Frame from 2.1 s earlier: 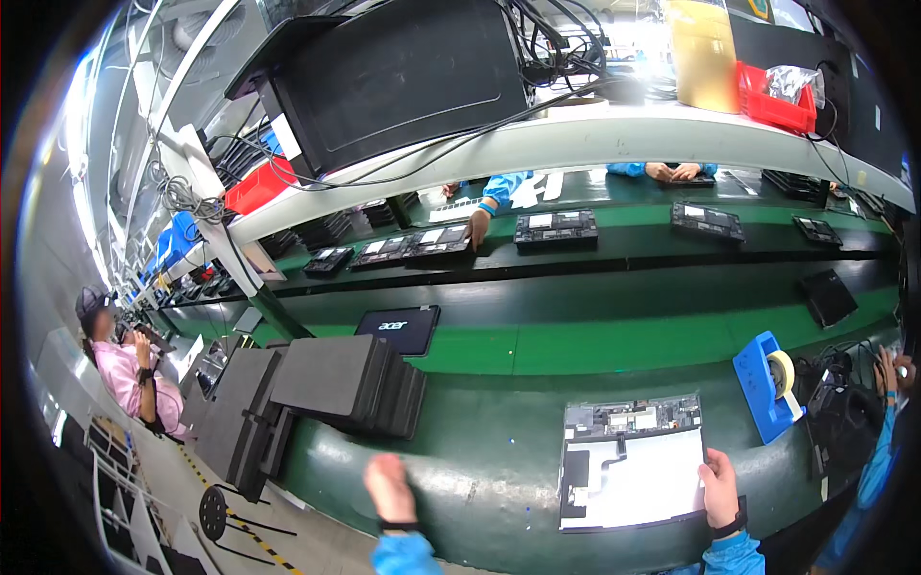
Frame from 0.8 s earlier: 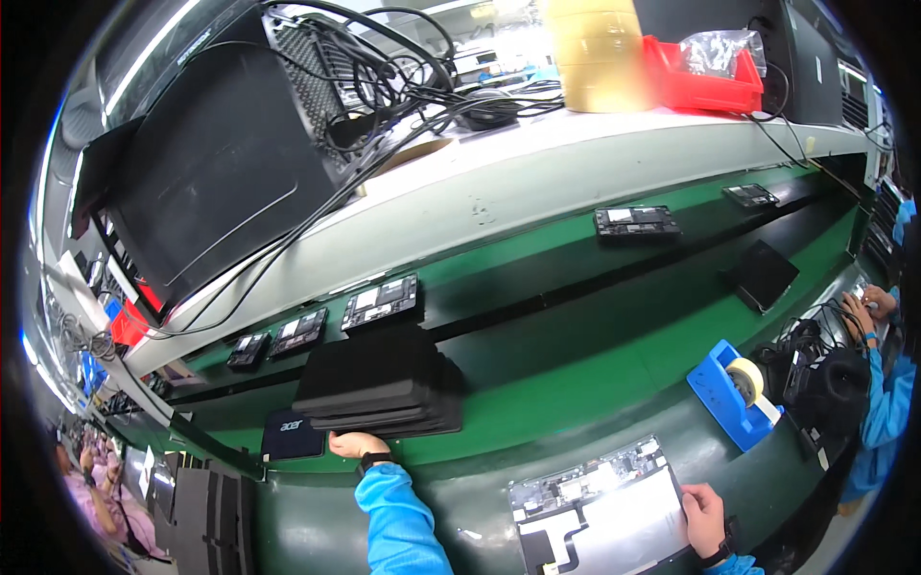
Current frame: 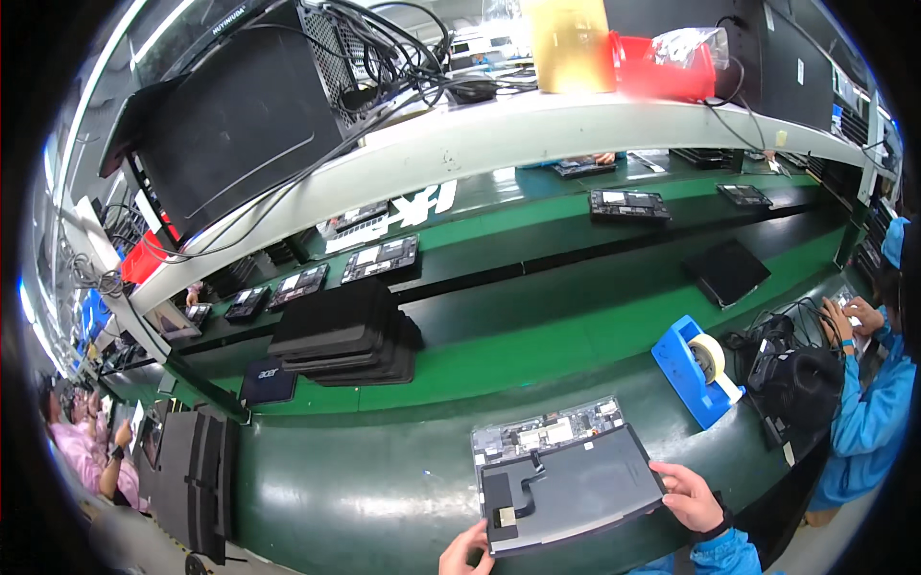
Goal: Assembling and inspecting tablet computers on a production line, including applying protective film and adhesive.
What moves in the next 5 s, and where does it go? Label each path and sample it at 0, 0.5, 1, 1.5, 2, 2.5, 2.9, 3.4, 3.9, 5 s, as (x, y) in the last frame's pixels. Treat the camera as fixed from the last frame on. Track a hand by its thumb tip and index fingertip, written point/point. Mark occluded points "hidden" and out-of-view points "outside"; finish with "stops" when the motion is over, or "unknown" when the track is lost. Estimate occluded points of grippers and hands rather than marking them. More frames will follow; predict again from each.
black Acer tablet: (567, 482) (554, 435) (557, 457) (556, 460) (556, 461) (558, 470) (537, 524) (561, 531) (552, 531) (563, 548)
left hand: (484, 550)/(484, 528) (476, 415)/(478, 423) (472, 486)/(475, 485) (481, 486)/(480, 487) (484, 479)/(480, 484) (473, 444)/(474, 457) (532, 448)/(515, 457) (581, 471)/(591, 461) (563, 475)/(573, 468) (570, 475)/(580, 467)
right hand: (665, 497)/(656, 467) (631, 367)/(622, 362) (611, 396)/(612, 403) (605, 401)/(615, 398) (602, 404)/(629, 408) (644, 418)/(623, 419) (603, 571)/(586, 558) (647, 565)/(636, 560) (722, 384)/(725, 390) (724, 445)/(728, 448)

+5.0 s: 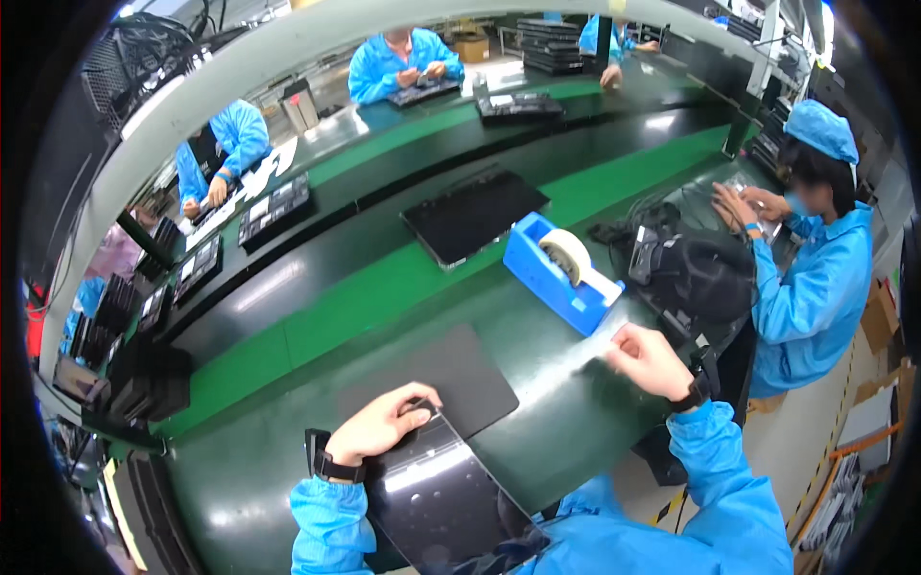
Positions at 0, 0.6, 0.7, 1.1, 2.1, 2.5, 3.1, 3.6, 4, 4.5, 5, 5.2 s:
black Acer tablet: (449, 496) (437, 504) (434, 507) (436, 504) (419, 445) (475, 439) (431, 440) (449, 431) (444, 426) (438, 419) (400, 422) (397, 428)
piece of masking tape: (599, 354) (535, 518) (529, 524) (522, 520) (423, 340) (382, 411) (338, 423) (351, 406) (351, 394) (338, 397) (311, 419) (309, 424)
piece of masking tape: hidden hidden hidden hidden hidden hidden hidden (599, 302) (590, 363) (535, 451) (502, 441) (499, 436)
left hand: (429, 416)/(438, 406) (426, 423)/(436, 413) (425, 425)/(433, 415) (423, 423)/(431, 413) (322, 469)/(354, 452) (452, 500)/(446, 475) (419, 501)/(403, 473) (421, 492)/(421, 474) (427, 483)/(429, 464) (422, 476)/(424, 459) (404, 479)/(401, 463) (405, 480)/(397, 462)
right hand: (607, 353)/(615, 354) (528, 528)/(550, 517) (539, 500)/(555, 498) (521, 529)/(536, 520) (524, 380)/(516, 351) (555, 292)/(554, 280) (623, 275)/(622, 295) (610, 314)/(605, 318) (603, 372)/(599, 361) (538, 454)/(542, 420) (508, 441)/(506, 433) (497, 438)/(490, 438)

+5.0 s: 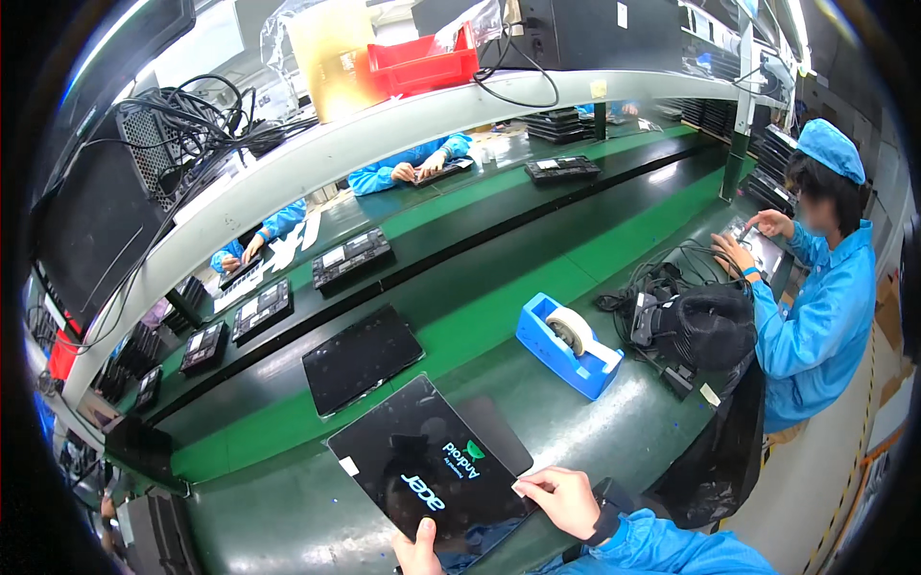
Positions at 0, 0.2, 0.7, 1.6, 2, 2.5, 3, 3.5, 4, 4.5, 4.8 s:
black Acer tablet: (429, 467) (427, 473) (454, 454) (407, 270) (301, 362) stops
black Acer tablet: (361, 359) (361, 359) (361, 359) (361, 359) (310, 379) (280, 383) (319, 435) (431, 477) (432, 482) stops
piece of masking tape: (348, 466) (346, 471) (409, 388) (383, 297) (267, 405) stops
left hand: (430, 520)/(428, 508) (431, 522)/(424, 507) (371, 486)/(412, 478) (395, 298)/(391, 306) (267, 412)/(273, 427) (262, 404)/(273, 406) (301, 469)/(310, 469) (390, 526)/(383, 528) (395, 525)/(400, 538) (412, 544)/(390, 515) (413, 545)/(398, 523)
right hand: (525, 488)/(523, 482) (516, 486)/(510, 487) (499, 487)/(480, 483) (561, 453)/(547, 457) (539, 460)/(543, 445) (490, 470)/(506, 443) (524, 444)/(523, 437) (526, 457)/(544, 448) (524, 446)/(535, 452) (540, 451)/(541, 456) (540, 452)/(538, 456)

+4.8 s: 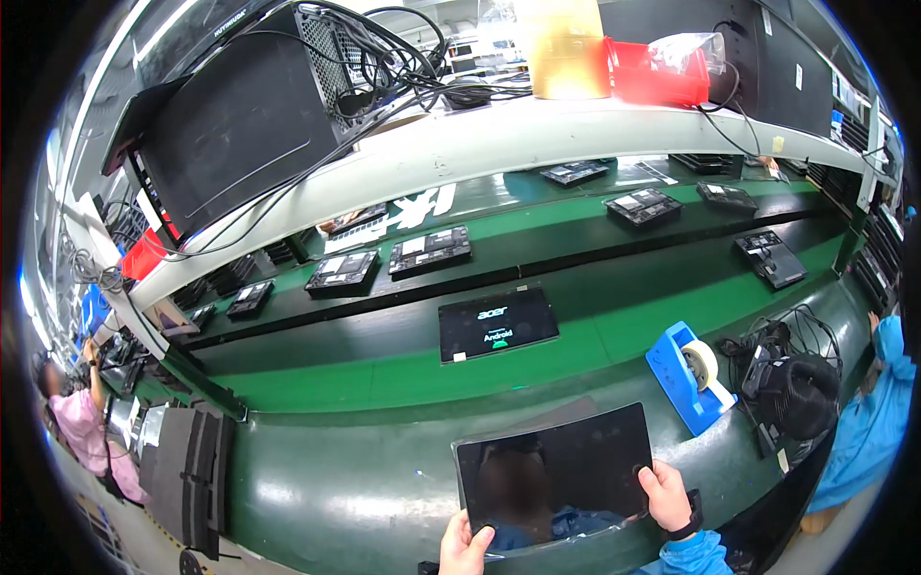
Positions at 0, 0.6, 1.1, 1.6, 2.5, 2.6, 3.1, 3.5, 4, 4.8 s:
black Acer tablet: (554, 479) (557, 509) (566, 476) (547, 491) (526, 451) (526, 451) (532, 458) (540, 458) (531, 458) (526, 451)
piece of masking tape: hidden hidden hidden hidden hidden hidden (715, 408) (649, 508) (613, 503) (623, 448)
left hand: (494, 532)/(487, 508) (491, 516)/(494, 496) (468, 470)/(474, 462) (465, 423)/(480, 422) (506, 504)/(495, 478) (505, 504)/(496, 478) (511, 509)/(500, 483) (524, 508)/(517, 484) (516, 507)/(507, 482) (550, 511)/(534, 496)
right hand: (642, 471)/(635, 475) (639, 486)/(626, 472) (645, 496)/(635, 471) (613, 557)/(590, 542) (736, 381)/(730, 392) (741, 380)/(735, 391) (722, 417)/(716, 421) (654, 512)/(655, 463) (648, 496)/(654, 491) (589, 505)/(582, 482)

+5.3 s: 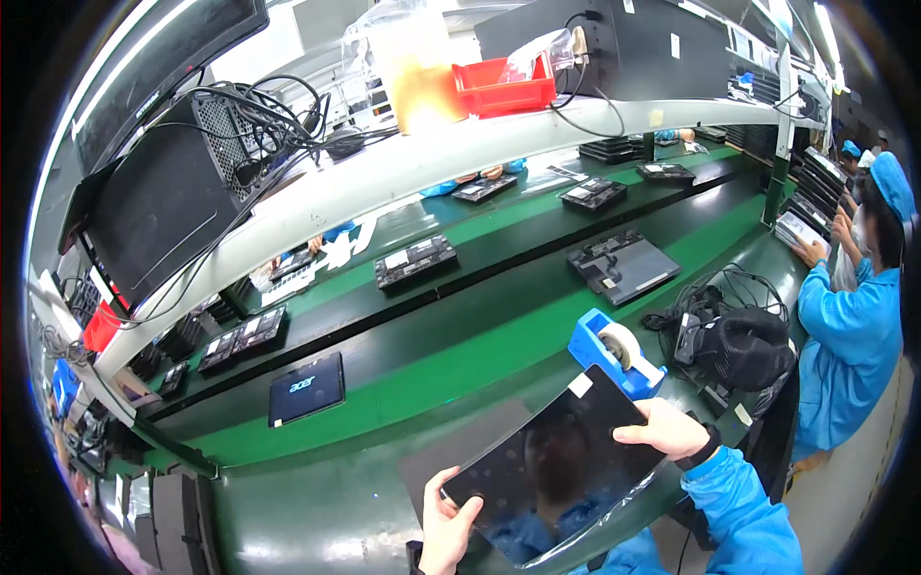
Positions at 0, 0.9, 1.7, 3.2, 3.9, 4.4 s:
black Acer tablet: (554, 471) (511, 450) (513, 444) (488, 440) (492, 445) (494, 464)
piece of masking tape: (580, 385) (474, 383) (487, 366) (453, 365) (466, 365) (498, 379)
piece of masking tape: hidden (649, 374) (559, 537) (526, 504) (521, 525) (515, 541)
left hand: (480, 500)/(455, 468) (426, 506)/(412, 488) (442, 491)/(424, 474) (442, 504)/(409, 491) (434, 502)/(403, 488) (435, 507)/(401, 492)
right hand: (616, 437)/(606, 424) (667, 375)/(660, 387) (560, 533)/(560, 488) (519, 507)/(505, 515) (511, 520)/(498, 532) (542, 499)/(531, 490)

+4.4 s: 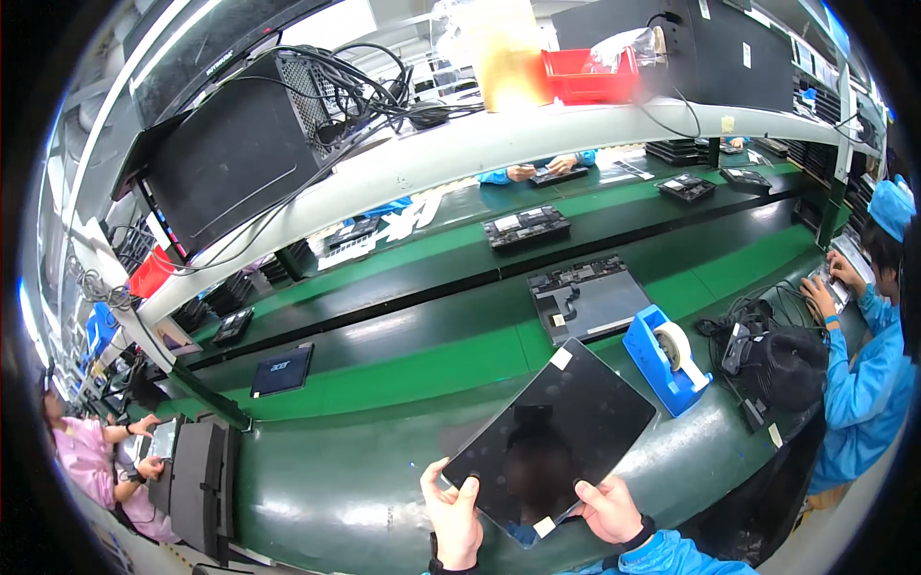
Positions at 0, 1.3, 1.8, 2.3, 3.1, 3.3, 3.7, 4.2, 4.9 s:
black Acer tablet: (548, 441) (412, 375) (393, 340) stops
black Acer tablet: (589, 299) (589, 299) (589, 299) (550, 296) (580, 327) (579, 399) (524, 475) (505, 467) (500, 466)
piece of masking tape: (561, 358) (362, 435) (334, 384) stops
piece of masking tape: (544, 526) (414, 339) (416, 320) (416, 320) hidden hidden hidden hidden hidden
left hand: (476, 480)/(443, 461) (331, 385)/(329, 375) (340, 340)/(342, 344) (487, 323)/(485, 341) (448, 352)/(459, 352) (429, 430)/(447, 429) (443, 506)/(438, 489) (456, 491)/(459, 486) (450, 486)/(446, 486)
right hand: (581, 486)/(572, 476) (696, 449)/(681, 453) (693, 456)/(681, 460) (687, 456)/(675, 460) (680, 460)/(675, 455) (648, 470)/(658, 440) (621, 476)/(600, 472) (603, 441)/(602, 421) (581, 415)/(589, 419)

